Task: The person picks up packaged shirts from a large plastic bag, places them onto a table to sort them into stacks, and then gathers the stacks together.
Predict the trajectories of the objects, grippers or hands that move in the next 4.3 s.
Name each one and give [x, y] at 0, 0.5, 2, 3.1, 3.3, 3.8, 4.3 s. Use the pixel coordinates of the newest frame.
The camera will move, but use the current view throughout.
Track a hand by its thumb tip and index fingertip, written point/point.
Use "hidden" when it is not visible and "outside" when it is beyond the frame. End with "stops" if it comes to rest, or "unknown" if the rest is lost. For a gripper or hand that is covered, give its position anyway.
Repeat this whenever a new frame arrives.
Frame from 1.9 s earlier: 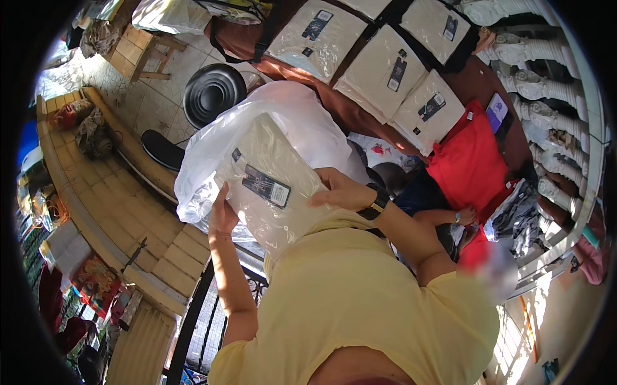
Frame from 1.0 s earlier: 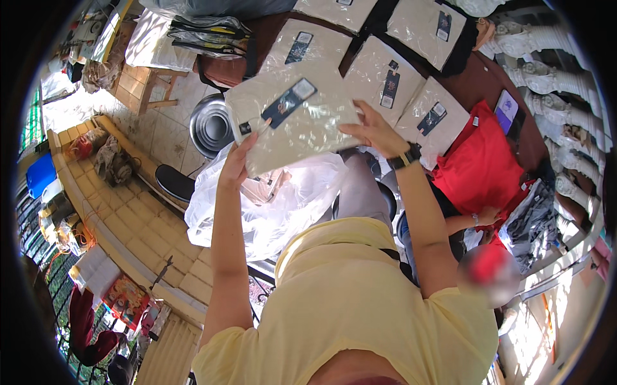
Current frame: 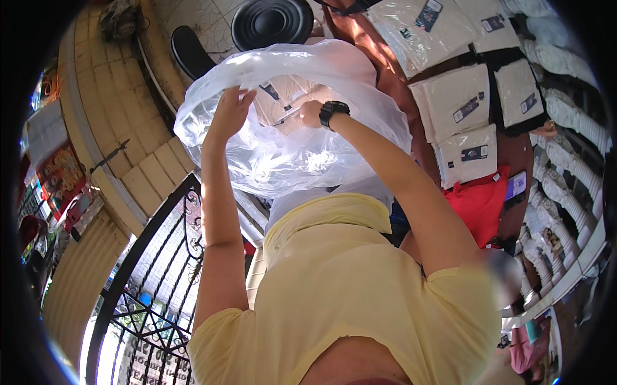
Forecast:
packaged beige shirt: [285, 101] [292, 101] [240, 200] [405, 204] [448, 194] [505, 190] [522, 185]
left hand: [255, 92]/[252, 84] [240, 64]/[239, 43] [243, 170]/[249, 156] [325, 148]/[333, 115] [358, 147]/[361, 122] [436, 157]/[433, 140] [470, 147]/[462, 137]
right hand: [308, 116]/[309, 116] [312, 87]/[317, 89] [293, 156]/[301, 124] [400, 166]/[410, 128] [417, 170]/[423, 137] [477, 150]/[478, 138] [482, 165]/[475, 147]

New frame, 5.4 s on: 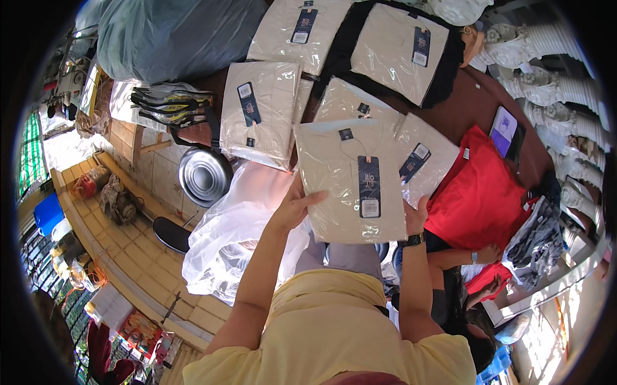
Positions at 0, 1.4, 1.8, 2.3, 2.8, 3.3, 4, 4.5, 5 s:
packaged beige shirt: [351, 181] [342, 164] [335, 154] [331, 146] [288, 58] [293, 44] stops
packaged beige shirt: hidden hidden hidden hidden hidden [231, 257] [263, 216] [243, 263] [310, 227]
left hand: [326, 197]/[318, 163] [315, 184]/[308, 157] [302, 170]/[294, 141] [297, 167]/[289, 141] [218, 194]/[214, 178] [221, 261]/[204, 247] [195, 253]/[193, 243] [203, 262]/[197, 255] [273, 246]/[279, 228]
right hand: [422, 199]/[388, 188] [368, 181]/[367, 163] [364, 169]/[362, 150] [360, 167]/[357, 147] [319, 46]/[310, 34] [254, 201]/[248, 198] [259, 198]/[262, 199] [254, 265]/[248, 259] [356, 206]/[337, 195]

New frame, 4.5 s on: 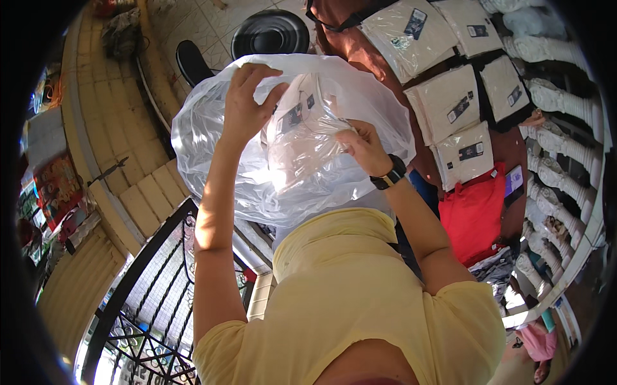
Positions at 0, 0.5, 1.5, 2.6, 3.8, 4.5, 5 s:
packaged beige shirt: [304, 130] [428, 131] [457, 113] [406, 130] [410, 136] [417, 121] [437, 124]
left hand: [284, 87]/[282, 73] [418, 119]/[411, 112] [470, 94]/[457, 90] [395, 127]/[393, 116] [404, 138]/[402, 126] [413, 123]/[410, 113] [434, 123]/[431, 113]
right hand: [339, 133]/[331, 125] [489, 136]/[476, 122] [495, 138]/[491, 126] [427, 146]/[429, 135] [434, 150]/[432, 141] [427, 161]/[425, 148] [446, 164]/[445, 149]

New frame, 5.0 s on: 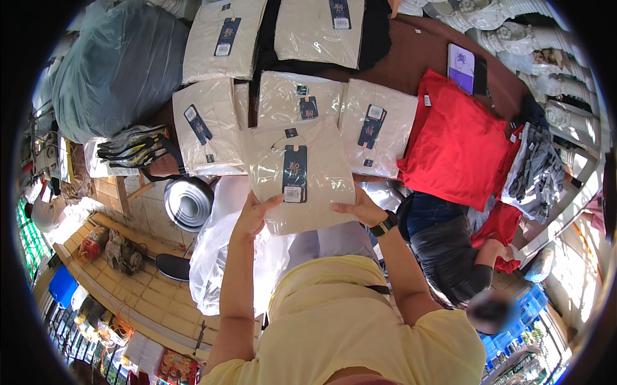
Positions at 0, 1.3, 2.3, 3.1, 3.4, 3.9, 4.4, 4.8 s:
packaged beige shirt: [299, 175] [325, 24] [325, 24] [325, 24] [325, 24] hidden hidden hidden
packaged beige shirt: hidden [243, 237] [249, 275] [284, 198] [315, 129] [337, 22] [327, 27] [327, 27]
packaged beige shirt: hidden hidden hidden hidden hidden hidden [240, 243] [263, 225]
left hand: [283, 198]/[281, 180] [186, 271]/[170, 265] [213, 281]/[225, 252] [252, 216]/[250, 199] [240, 182]/[245, 160] [238, 235]/[243, 225] [200, 249]/[191, 244] [200, 259]/[193, 254]
right hand: [335, 205]/[333, 177] [250, 232]/[255, 228] [267, 251]/[252, 210] [334, 201]/[331, 161] [353, 136]/[350, 112] [366, 30]/[384, 20] [257, 244]/[255, 239] [270, 206]/[264, 203]

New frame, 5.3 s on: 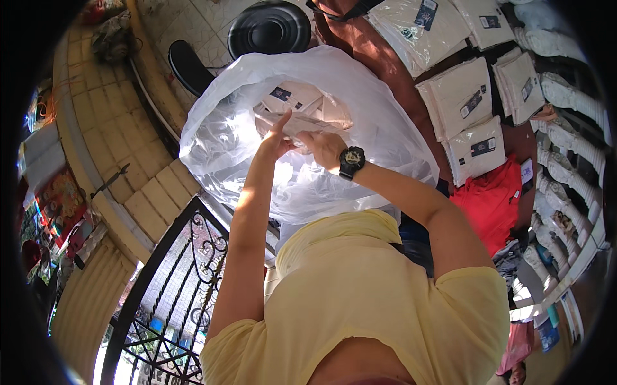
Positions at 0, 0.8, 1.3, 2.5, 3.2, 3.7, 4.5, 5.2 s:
packaged beige shirt: [297, 127] [394, 149] [449, 147] [522, 89] stops
packaged beige shirt: hidden hidden hidden [311, 113] [310, 112] [296, 129] [446, 134] [449, 126]
left hand: [293, 120]/[294, 122] [349, 169]/[355, 148] [429, 133]/[425, 119] [278, 91]/[270, 85] [288, 75]/[277, 59] [260, 117]/[262, 112] [425, 122]/[422, 105] [431, 116]/[426, 106]
right hand: [313, 147]/[306, 137] [435, 178]/[452, 143] [464, 182]/[477, 156] [319, 139]/[316, 130] [331, 90]/[333, 85] [340, 133]/[337, 128] [472, 176]/[489, 153] [471, 170]/[486, 152]

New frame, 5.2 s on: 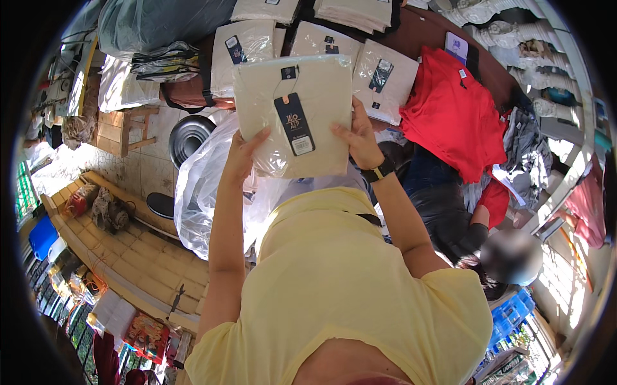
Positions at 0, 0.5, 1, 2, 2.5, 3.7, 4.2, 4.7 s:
packaged beige shirt: [293, 117] [286, 150] [319, 71] [324, 50] stops
packaged beige shirt: hidden hidden hidden [260, 177] [239, 199] [289, 124] [290, 119] [291, 136]
left hand: [268, 132]/[268, 124] [263, 163]/[262, 154] [293, 91]/[280, 71] [212, 161]/[208, 156] [222, 184]/[218, 173] [263, 161]/[254, 139] [263, 159]/[254, 138] [275, 167]/[264, 148]
right hand: [333, 128]/[343, 96] [317, 156]/[324, 130] [337, 82]/[357, 65] [266, 143]/[271, 146] [251, 196]/[248, 195] [328, 124]/[323, 103] [329, 120]/[323, 100] [325, 129]/[318, 114]

